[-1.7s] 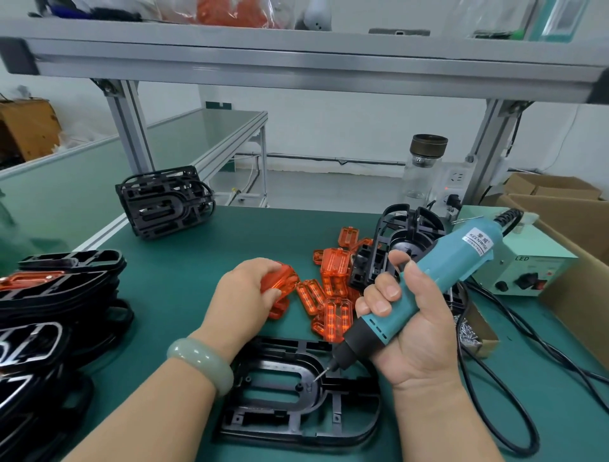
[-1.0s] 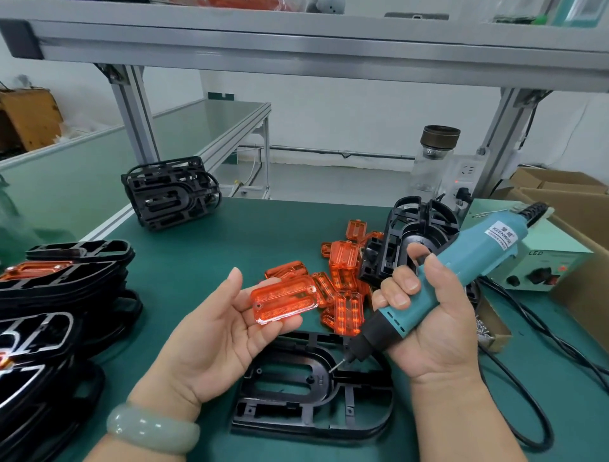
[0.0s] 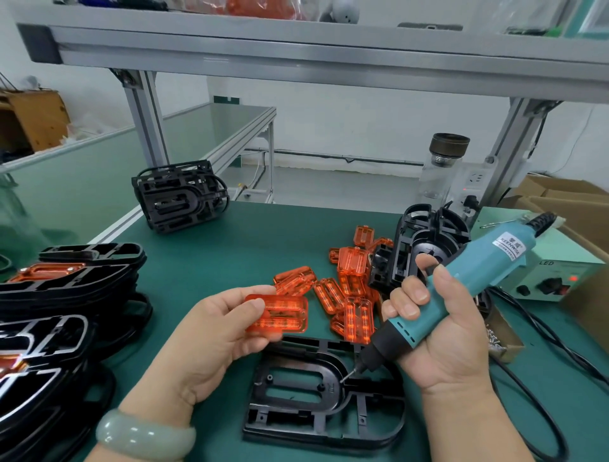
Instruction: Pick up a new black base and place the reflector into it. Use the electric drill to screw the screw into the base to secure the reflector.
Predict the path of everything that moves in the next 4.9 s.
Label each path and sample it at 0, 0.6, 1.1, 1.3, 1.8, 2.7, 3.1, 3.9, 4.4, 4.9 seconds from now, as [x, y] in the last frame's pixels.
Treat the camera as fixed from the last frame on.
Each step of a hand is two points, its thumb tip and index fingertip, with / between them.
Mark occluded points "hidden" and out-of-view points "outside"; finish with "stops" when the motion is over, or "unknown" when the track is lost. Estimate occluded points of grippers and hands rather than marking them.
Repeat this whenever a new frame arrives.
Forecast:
teal electric screwdriver: [457, 287] [456, 286] [460, 287] [460, 287] [461, 287] [462, 290] [479, 288] [514, 296] [501, 291] [501, 292]
orange reflector: [277, 314] [295, 359] [301, 381] [300, 381] [297, 383] [295, 386] [296, 385] hidden hidden [301, 386]
left hand: [264, 304]/[277, 295] [281, 354]/[277, 334] [292, 373]/[281, 356] [293, 374]/[278, 359] [289, 376]/[273, 372] [291, 388]/[272, 378] [288, 378]/[272, 378] [398, 320]/[401, 330] [394, 307]/[403, 316] [361, 291]/[369, 292]
right hand: [432, 269]/[422, 260] [431, 268]/[422, 257] [435, 268]/[425, 260] [435, 269]/[426, 259] [436, 268]/[428, 260] [437, 268]/[430, 261] [457, 264]/[445, 256] [509, 267]/[493, 256] [487, 264]/[475, 253] [486, 266]/[476, 255]

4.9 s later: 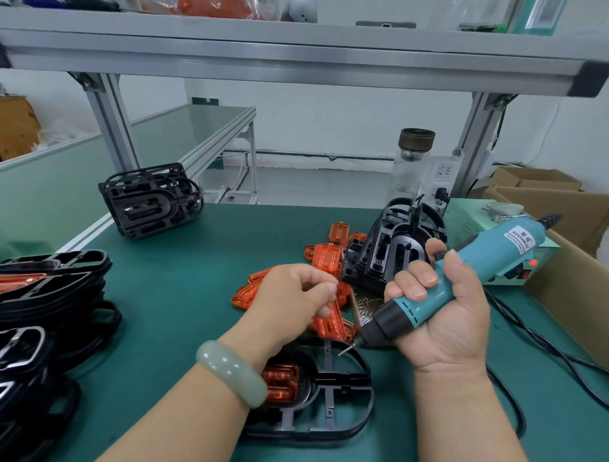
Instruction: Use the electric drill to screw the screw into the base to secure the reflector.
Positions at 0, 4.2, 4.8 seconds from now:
teal electric screwdriver: [456, 279] [434, 290] [432, 289]
left hand: [330, 286]/[337, 287] [286, 329]/[294, 336] [292, 343]/[294, 324]
right hand: [442, 255]/[432, 245] [421, 259]/[411, 254] [418, 258]/[405, 247]

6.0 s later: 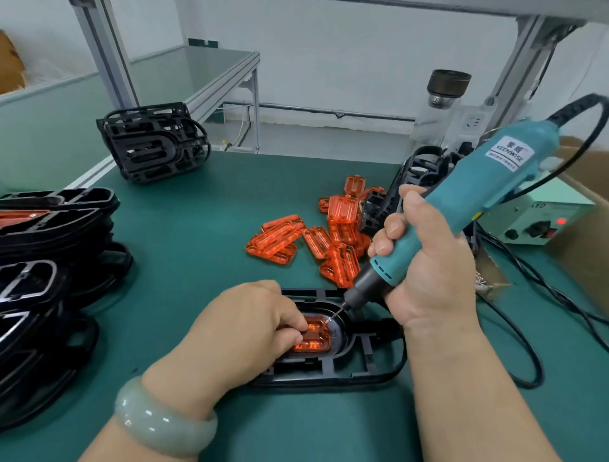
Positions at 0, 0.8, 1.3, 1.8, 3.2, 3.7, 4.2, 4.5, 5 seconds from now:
teal electric screwdriver: [452, 208] [433, 205] [410, 189] [416, 193] [422, 197] [433, 203] [482, 203] [520, 213] [526, 210]
small silver screw: [326, 322] [327, 329] hidden hidden hidden hidden hidden hidden [341, 327]
left hand: [306, 331]/[314, 320] [307, 328]/[315, 318] [315, 329]/[316, 326] [315, 328]/[320, 322] [323, 323]/[318, 323] [325, 317]/[319, 311] [326, 320]/[325, 320] [323, 282]/[335, 279] [395, 250]/[396, 261]
right hand: [404, 197]/[401, 194] [377, 203]/[376, 198] [337, 213]/[337, 193] [333, 230]/[335, 200] [340, 237]/[341, 218] [342, 237]/[339, 212] [415, 202]/[421, 186] [462, 195]/[464, 185] [464, 199]/[469, 184]

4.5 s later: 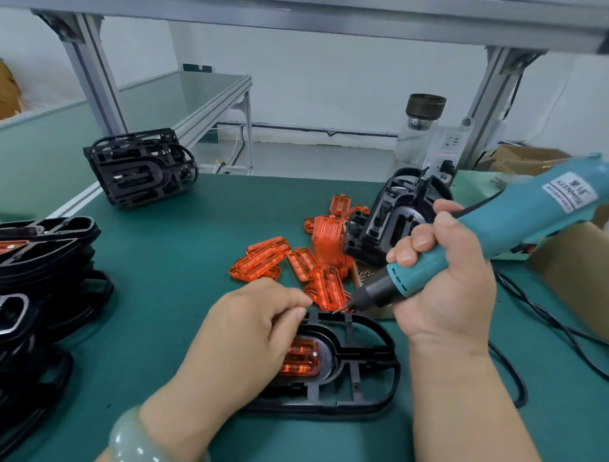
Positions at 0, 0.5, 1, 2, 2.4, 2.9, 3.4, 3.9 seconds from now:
teal electric screwdriver: [485, 236] [492, 233] [480, 229] [466, 232] [469, 233] [474, 234] [466, 235] [455, 246]
left hand: [301, 308]/[314, 304] [376, 271]/[377, 283] [360, 278]/[363, 281] [373, 282]/[375, 281] [385, 265]/[386, 272] [374, 259]/[376, 259] [255, 287]/[258, 297] [272, 296]/[268, 281]
right hand: [431, 219]/[433, 209] [434, 222]/[437, 208] [427, 224]/[425, 210] [417, 224]/[416, 211] [421, 225]/[421, 210] [426, 224]/[426, 210] [417, 226]/[420, 213] [418, 228]/[420, 216]

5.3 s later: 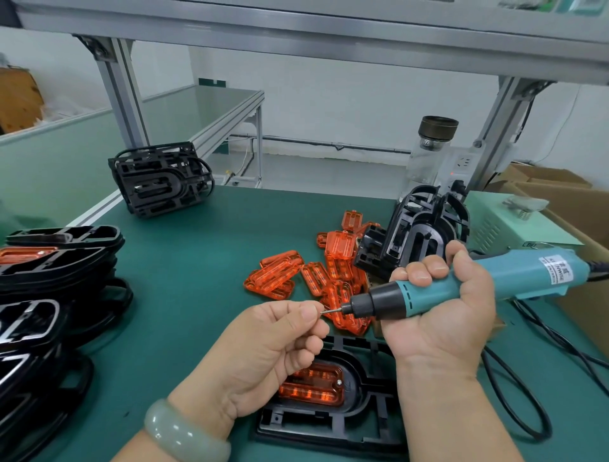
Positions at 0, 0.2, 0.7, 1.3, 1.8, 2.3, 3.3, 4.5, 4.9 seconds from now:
teal electric screwdriver: [473, 285] [473, 284] [475, 284] [478, 283] [479, 281] [472, 281] [421, 264] [384, 264] [384, 261]
small silver screw: [322, 312] [321, 313] [322, 310] [325, 308] [317, 312] [318, 315] [291, 369] [275, 387] [274, 386]
left hand: [320, 313]/[328, 316] [322, 316]/[327, 322] [323, 313]/[327, 325] [324, 306]/[328, 325] [314, 304]/[332, 313] [319, 311]/[322, 319] [288, 406]/[284, 368] stops
right hand: [448, 250]/[454, 249] [447, 251]/[453, 251] [448, 250]/[453, 249] [445, 249]/[452, 247] [448, 250]/[453, 246] [446, 251]/[447, 245] [376, 255]/[378, 246] [326, 273]/[326, 256] [328, 276]/[328, 258]

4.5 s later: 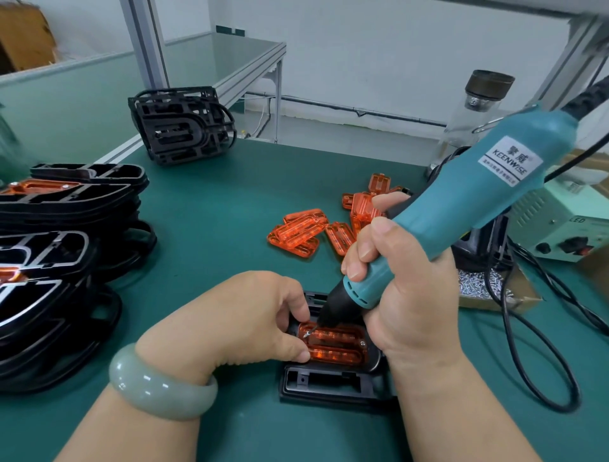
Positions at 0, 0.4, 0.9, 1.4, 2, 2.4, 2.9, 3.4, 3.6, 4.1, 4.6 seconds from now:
teal electric screwdriver: [438, 217] [438, 214] [414, 194] [410, 205] [410, 203] [411, 205] [459, 203] [535, 255] [550, 265] [561, 275] [549, 282]
orange reflector: [332, 345] [332, 345] [332, 345] [332, 345] [332, 345] [332, 345] [332, 345] [332, 345] [332, 345] [331, 339] [287, 340]
black plastic base: [356, 354] [356, 354] [356, 354] [356, 354] [356, 354] [356, 354] [356, 354] [356, 354] [356, 354] [362, 348] [320, 337]
small silver screw: [362, 343] [362, 343] [362, 343] [362, 343] [362, 343] [362, 343] [362, 343] [362, 343] [362, 343] [360, 340] [317, 332]
left hand: [314, 355]/[308, 323] [316, 354]/[309, 321] [319, 355]/[315, 333] [323, 357]/[327, 336] [322, 355]/[323, 336] [317, 354]/[294, 331] [318, 355]/[312, 323] [319, 354]/[323, 318] [325, 331]/[326, 308] [361, 303]/[371, 280] [311, 283]/[317, 261]
right hand: [369, 224]/[371, 206] [371, 228]/[372, 208] [331, 230]/[329, 203] [326, 243]/[324, 213] [325, 243]/[335, 224] [329, 238]/[333, 212] [363, 231]/[366, 199] [470, 235]/[482, 220] [494, 238]/[507, 226] [518, 239]/[532, 235] [534, 244]/[551, 245]

